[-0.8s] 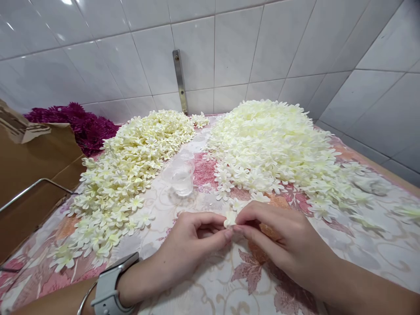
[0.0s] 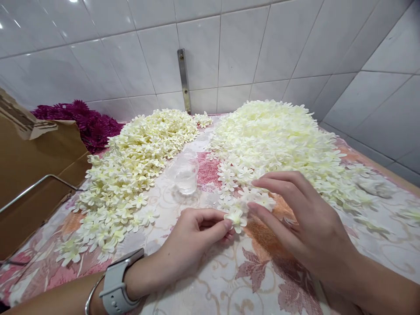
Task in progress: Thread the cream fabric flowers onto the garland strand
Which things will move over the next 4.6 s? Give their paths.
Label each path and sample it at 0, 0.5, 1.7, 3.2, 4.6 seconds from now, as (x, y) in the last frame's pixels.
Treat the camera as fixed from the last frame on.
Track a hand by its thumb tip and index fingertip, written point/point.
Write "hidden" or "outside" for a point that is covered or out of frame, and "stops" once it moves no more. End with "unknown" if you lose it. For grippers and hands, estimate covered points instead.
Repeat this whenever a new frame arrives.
cream fabric flower stack: (238, 219) (237, 222) (235, 219) (235, 220) (240, 230)
right hand: (254, 207)/(247, 203) (255, 207)/(247, 202) (245, 220)/(241, 223) (247, 220)/(242, 226) (247, 223)/(240, 234)

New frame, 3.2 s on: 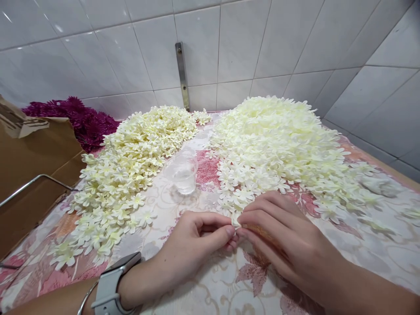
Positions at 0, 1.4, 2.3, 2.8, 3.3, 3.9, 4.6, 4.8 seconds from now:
cream fabric flower stack: (236, 221) (241, 233) (236, 226) (238, 226) (233, 225) (234, 217) stops
left hand: (242, 231)/(244, 246) (240, 228)/(244, 240) (238, 232)/(244, 243) (240, 231)/(240, 238) (241, 235)/(229, 240) (239, 222)/(230, 232) (240, 224)/(231, 235) (239, 221)/(228, 231)
right hand: (249, 222)/(243, 229) (249, 225)/(241, 237) (248, 226)/(240, 234) (244, 220)/(242, 231) (248, 228)/(236, 230) (244, 217)/(243, 226) (247, 214)/(245, 220) (253, 207)/(245, 203)

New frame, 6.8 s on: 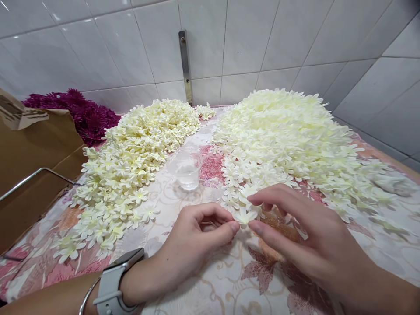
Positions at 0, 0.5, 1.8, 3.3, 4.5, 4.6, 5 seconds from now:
left hand: (243, 225)/(242, 235) (246, 235)/(236, 238) (231, 218)/(243, 215) (227, 221)/(229, 214) unknown
right hand: (255, 218)/(248, 211) (253, 219)/(252, 233) (236, 202)/(226, 200) (137, 219)/(146, 218) (188, 197)/(179, 205) (185, 197)/(176, 205) (136, 220)/(138, 219)

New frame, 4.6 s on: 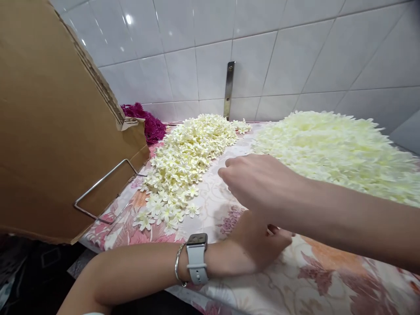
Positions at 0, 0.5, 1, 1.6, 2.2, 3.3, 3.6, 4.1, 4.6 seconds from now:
cream fabric flower stack: hidden hidden hidden (288, 165) (289, 215) (299, 220) (308, 225) (285, 203) (300, 213)
right hand: (248, 192)/(241, 197) (194, 207)/(194, 207) (186, 204)/(177, 205) (276, 182)/(274, 172) (302, 228)/(285, 208) (301, 221)/(340, 242) (308, 221)/(337, 251) (310, 201)/(354, 225) (302, 216)/(314, 230)

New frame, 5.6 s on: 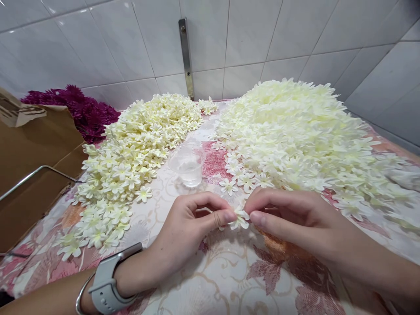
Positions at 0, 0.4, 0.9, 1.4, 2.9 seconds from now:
left hand: (239, 213)/(238, 222) (242, 218)/(238, 226) (244, 221)/(248, 218) (244, 222)/(241, 220) (224, 220)/(224, 222)
right hand: (246, 214)/(246, 230) (253, 216)/(261, 231) (254, 222)/(256, 242) (260, 218)/(263, 237) (248, 220)/(238, 217)

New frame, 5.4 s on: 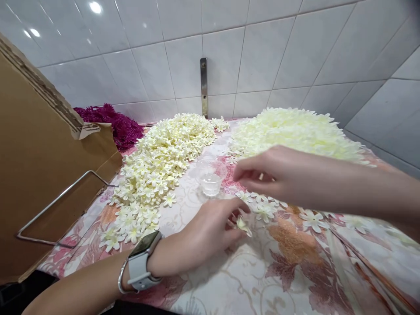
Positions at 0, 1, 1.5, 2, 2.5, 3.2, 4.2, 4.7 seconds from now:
cream fabric flower: (243, 225) (262, 213) (260, 209) (268, 208) (275, 211) (269, 207) (254, 216) (254, 224)
left hand: (241, 232)/(249, 223) (259, 228)/(248, 196) (263, 241)/(247, 196) (240, 212)/(237, 188) (243, 215)/(240, 196) (241, 213)/(239, 195) (258, 224)/(259, 239) (253, 230)/(259, 246)

